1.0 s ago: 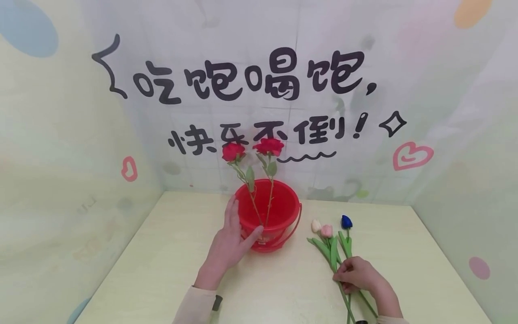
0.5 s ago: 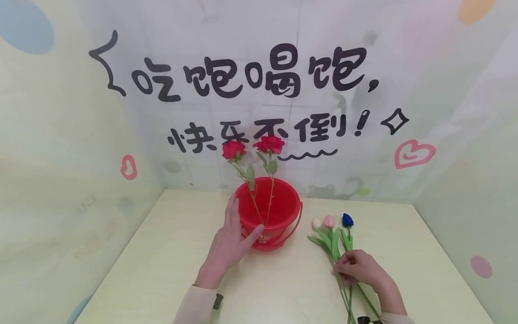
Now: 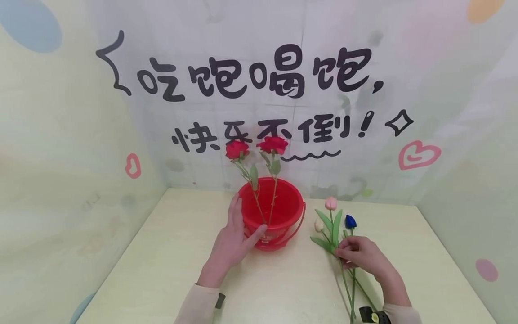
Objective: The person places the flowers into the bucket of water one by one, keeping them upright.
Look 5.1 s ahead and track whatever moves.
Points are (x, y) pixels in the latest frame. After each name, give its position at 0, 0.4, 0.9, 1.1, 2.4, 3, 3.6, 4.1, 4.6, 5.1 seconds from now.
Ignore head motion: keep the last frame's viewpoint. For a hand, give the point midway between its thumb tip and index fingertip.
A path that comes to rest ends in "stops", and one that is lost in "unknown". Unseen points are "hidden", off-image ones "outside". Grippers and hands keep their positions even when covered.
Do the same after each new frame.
pink tulip: (335, 247) (335, 229) (333, 216) (331, 209) (308, 160) (291, 159) (272, 172) (267, 180) (265, 186) (264, 192)
right hand: (329, 252) (326, 234) (323, 223) (321, 217) (295, 165) (279, 161) (263, 175) (258, 186) (257, 193) (256, 199)

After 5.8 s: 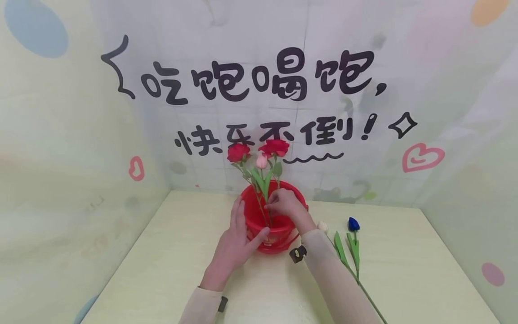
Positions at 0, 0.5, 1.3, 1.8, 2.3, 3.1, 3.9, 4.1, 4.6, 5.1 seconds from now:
blue tulip: (357, 268) (357, 268) (357, 268) (357, 268) (357, 268) (357, 268) (364, 273) (363, 272) (370, 254) (370, 225)
right hand: (259, 207) (259, 206) (270, 187) (291, 185) (326, 210) (354, 262) (351, 271) (352, 270) (359, 256) (356, 225)

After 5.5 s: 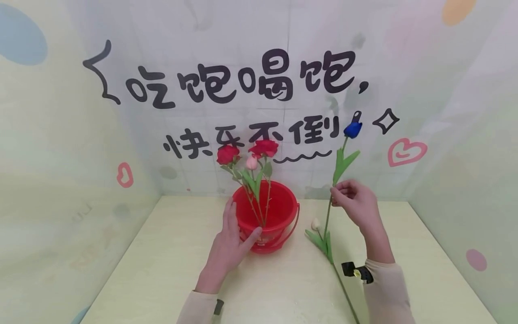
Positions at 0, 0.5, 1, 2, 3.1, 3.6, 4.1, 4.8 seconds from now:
blue tulip: (333, 187) (307, 163) (284, 155) (263, 184) (259, 198) stops
right hand: (325, 191) (299, 168) (277, 159) (256, 190) (253, 205) (253, 206) (253, 204) (253, 197)

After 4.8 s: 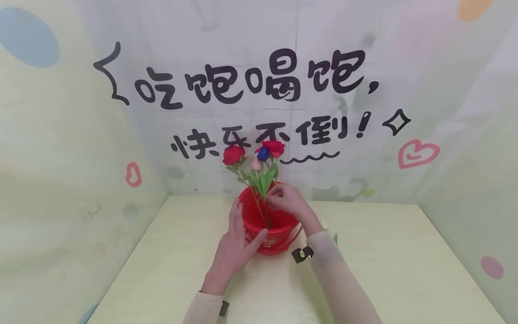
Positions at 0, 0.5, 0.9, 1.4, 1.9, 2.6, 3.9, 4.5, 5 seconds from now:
white tulip: (337, 252) (337, 252) (337, 252) (337, 252) (337, 252) (342, 266) (334, 201) (312, 164) (290, 165)
right hand: (259, 198) (267, 193) (284, 206) (315, 228) (332, 256) (333, 267) (324, 200) (304, 163) (284, 163)

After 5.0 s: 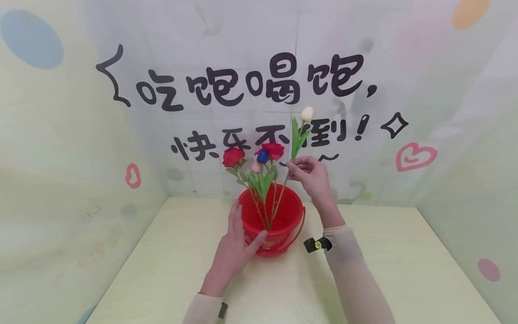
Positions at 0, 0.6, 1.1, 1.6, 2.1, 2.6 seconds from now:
white tulip: (291, 166) (276, 180) (268, 190) (265, 199) (265, 202) (265, 204)
right hand: (283, 164) (269, 178) (261, 190) (259, 201) (258, 205) (258, 206)

